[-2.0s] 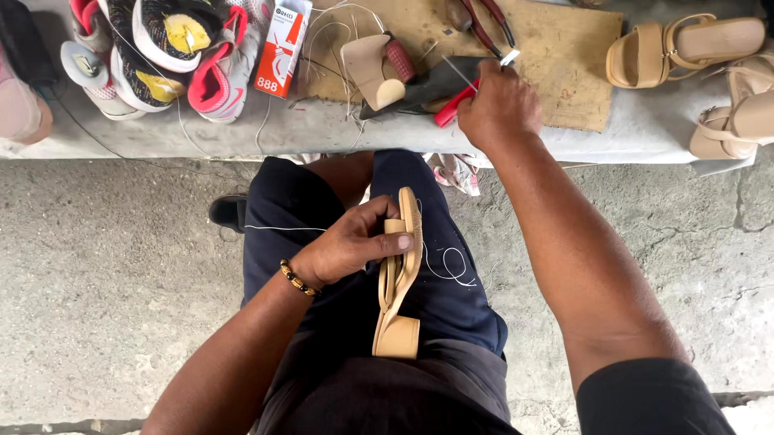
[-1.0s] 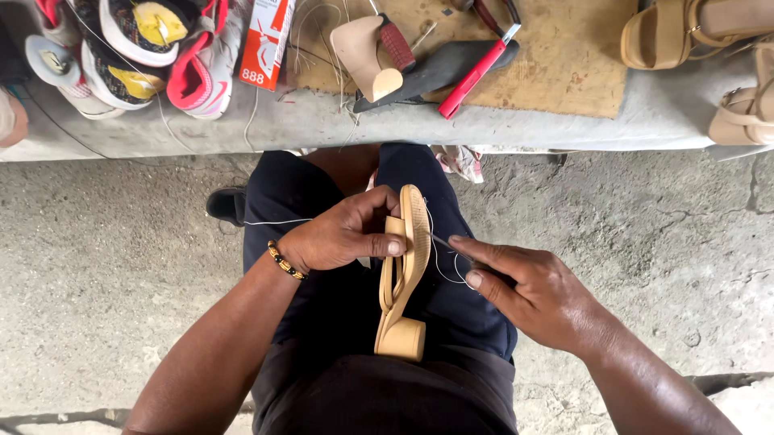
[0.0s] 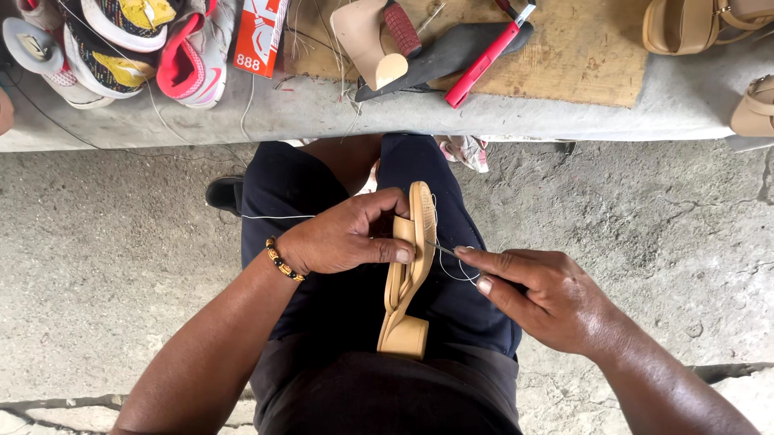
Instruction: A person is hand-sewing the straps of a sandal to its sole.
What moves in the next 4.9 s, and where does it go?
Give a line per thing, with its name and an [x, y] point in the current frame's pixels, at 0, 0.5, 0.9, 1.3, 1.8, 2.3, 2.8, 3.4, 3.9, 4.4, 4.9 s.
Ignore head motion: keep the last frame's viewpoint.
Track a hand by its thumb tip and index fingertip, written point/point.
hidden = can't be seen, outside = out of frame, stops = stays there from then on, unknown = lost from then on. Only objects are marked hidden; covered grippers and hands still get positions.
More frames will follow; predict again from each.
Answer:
tan block-heel sandal with stitching: [410, 268] [418, 263] [420, 258] [422, 253] [427, 265] [422, 263] [432, 272] [428, 281] [419, 262] [409, 249] [423, 264]
wooden-handled sewing awl: [479, 268] [493, 256] [490, 252] [482, 246] [497, 235] [495, 241] [496, 258] [489, 259] [487, 246] [521, 259] [471, 245]
white sewing thread: [445, 261] [458, 255] [457, 246] [460, 244] [375, 249] [391, 255] [341, 261] [340, 264] [343, 247] [446, 200] [341, 251]
left hand: [411, 257]/[406, 235] [435, 258]/[424, 234] [436, 255]/[432, 230] [441, 252]/[432, 226] [344, 251]/[348, 244] [384, 259]/[388, 260] [414, 272]/[427, 261] [412, 291]/[427, 272] [404, 259]/[420, 249] [399, 258]/[396, 231] [401, 276]/[405, 284]
right hand: [485, 284]/[459, 251] [515, 278]/[468, 246] [509, 274]/[466, 241] [495, 264]/[456, 237] [507, 247]/[470, 227] [494, 242]/[468, 227] [475, 261]/[479, 255] [470, 263]/[480, 266] [453, 244]/[502, 256] [534, 213]/[521, 255] [426, 246]/[454, 247]

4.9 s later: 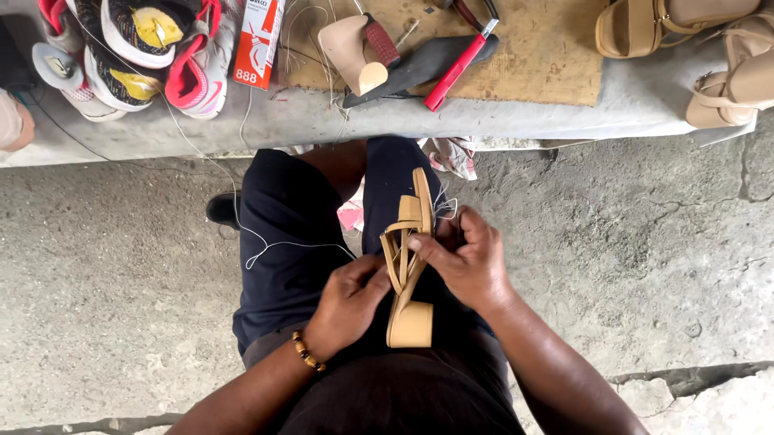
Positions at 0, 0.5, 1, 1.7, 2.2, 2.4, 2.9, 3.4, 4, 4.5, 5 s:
wooden-handled sewing awl: [453, 236] [446, 239] [480, 255] [469, 236] [453, 234] [448, 232] [476, 226] [478, 230] [476, 233] [615, 250] [488, 254]
white sewing thread: [333, 247] [337, 239] [443, 232] [431, 214] [434, 220] [431, 213] [437, 213] [437, 221] [435, 222] [487, 186] [433, 192]
left hand: [390, 269]/[395, 276] [289, 246]/[274, 217] [401, 275]/[386, 228] [372, 255]/[384, 228] [362, 279]/[391, 231] [327, 283]/[352, 240] [400, 291]/[383, 223] [398, 289]/[376, 226] [395, 289]/[366, 229] [392, 289]/[373, 240] [393, 287]/[374, 255]
right hand: [412, 238]/[438, 239] [411, 237]/[435, 245] [448, 257]/[451, 272] [454, 231]/[445, 229] [409, 243]/[434, 230] [407, 236]/[431, 233] [452, 221]/[443, 211] [459, 222]/[448, 214] [457, 225]/[447, 219] [666, 227]/[650, 167] [484, 227]/[503, 252]

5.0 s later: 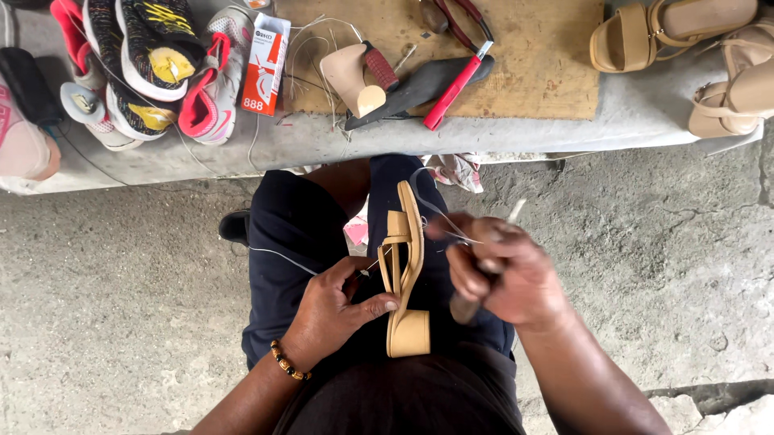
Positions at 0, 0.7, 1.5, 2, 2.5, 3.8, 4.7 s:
wooden-handled sewing awl: [486, 268] [446, 242] [456, 244] [490, 245] [455, 269] [475, 258] [472, 261]
white sewing thread: [431, 208] [373, 262] [381, 208] [408, 215] [414, 203] [431, 209] [439, 206]
left hand: [396, 301]/[378, 269] [358, 283]/[354, 271] [379, 267]/[363, 217] [403, 271]/[397, 235] [398, 255]/[396, 230] [423, 266]/[408, 240] [429, 272]/[414, 239]
right hand: [481, 242]/[502, 266] [401, 251]/[449, 248] [412, 253]/[430, 225] [481, 239]/[465, 227] [443, 270]/[426, 242] [484, 263]/[451, 247] [485, 275]/[445, 250]

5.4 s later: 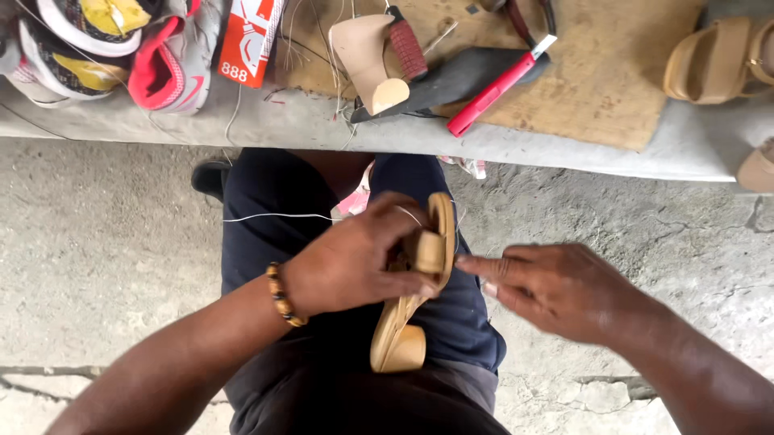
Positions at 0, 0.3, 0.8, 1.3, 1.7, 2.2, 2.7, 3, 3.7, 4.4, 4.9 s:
tan block-heel sandal with stitching: [418, 282] [425, 289] [410, 320] [405, 320] [414, 319] [416, 307] [419, 310] [416, 320] [409, 315] [418, 309] [400, 306]
wooden-handled sewing awl: [486, 274] [501, 279] [493, 324] [488, 325] [497, 322] [491, 310] [481, 313] [476, 315] [468, 306] [484, 307] [557, 330]
white sewing thread: [405, 213] [360, 286] [333, 263] [337, 297] [343, 304] [315, 267] [323, 265] [324, 271] [319, 274] [324, 274] [468, 280]
left hand: [431, 294]/[432, 229] [331, 284]/[309, 300] [387, 318]/[395, 258] [343, 313]/[346, 278] [308, 316]/[311, 310] [377, 297]/[395, 287] [400, 300]/[421, 277] [403, 315]/[425, 292] [391, 317]/[415, 296] [399, 313]/[413, 304] [389, 307]/[395, 275]
right hand: [497, 290]/[459, 262] [501, 282]/[470, 259] [486, 327]/[458, 299] [473, 323]/[452, 294] [485, 322]/[465, 290] [481, 315]/[463, 283] [458, 316]/[465, 313] [451, 324]/[463, 321] [448, 311]/[456, 308] [451, 299]/[496, 319] [624, 309]/[574, 319]

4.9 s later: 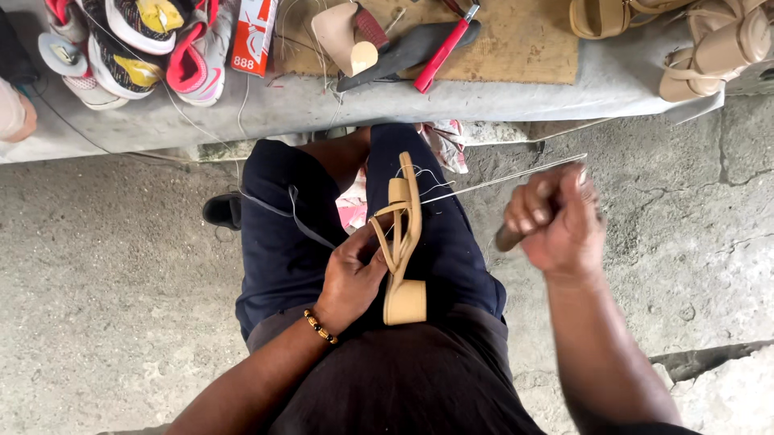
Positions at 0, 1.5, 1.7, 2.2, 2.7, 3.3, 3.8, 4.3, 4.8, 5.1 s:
wooden-handled sewing awl: [535, 213] [440, 221] [434, 220] [455, 211] [453, 217] [453, 234] [459, 221] [454, 223] [453, 222] [451, 212]
white sewing thread: [453, 193] [358, 225] [347, 220] [426, 189] [423, 193] stops
left hand: [394, 238]/[394, 215] [359, 249]/[370, 217] [340, 236]/[345, 216] [398, 245]/[377, 191] stops
right hand: [578, 174]/[545, 199] [404, 220]/[425, 222] [402, 218]/[421, 222] [442, 201]/[431, 193] [434, 216]/[427, 208] [435, 231]/[422, 224] [443, 222]/[435, 211] [441, 218]/[433, 209] [436, 218]/[428, 209] [438, 205]/[433, 197]

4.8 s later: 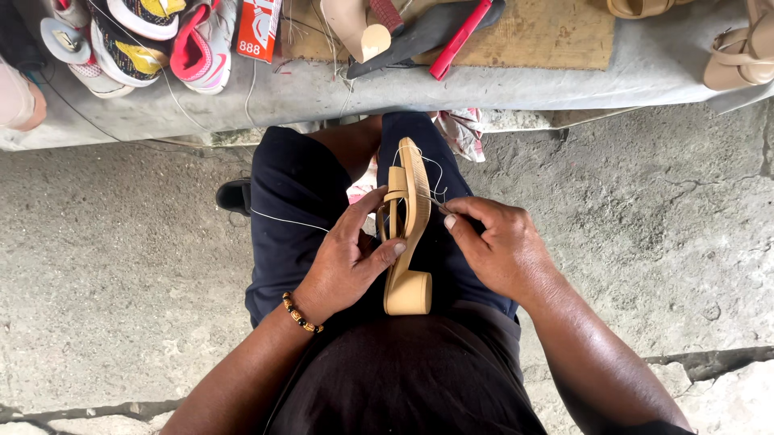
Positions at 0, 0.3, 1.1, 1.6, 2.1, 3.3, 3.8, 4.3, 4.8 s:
wooden-handled sewing awl: [467, 219] [465, 209] [467, 212] [613, 239] [496, 241] [474, 225] [453, 209] stops
white sewing thread: [437, 192] [436, 189] [433, 197] [501, 143] [455, 168] [436, 194] [443, 176] [376, 226] [379, 232]
left hand: [401, 244]/[384, 190] [404, 243]/[385, 189] [404, 243]/[384, 190] [402, 243]/[387, 192] [392, 239]/[374, 200] [398, 239]/[381, 201] [403, 240]/[388, 228] [365, 238]/[346, 263] [371, 245]/[368, 260]
right hand: [448, 214]/[440, 205] [451, 200]/[446, 192] [453, 202]/[443, 195] [697, 206]/[700, 109] [509, 207]/[501, 240] [452, 219]/[453, 245] [409, 216]/[439, 191] [411, 211]/[447, 209] [412, 211]/[450, 217]

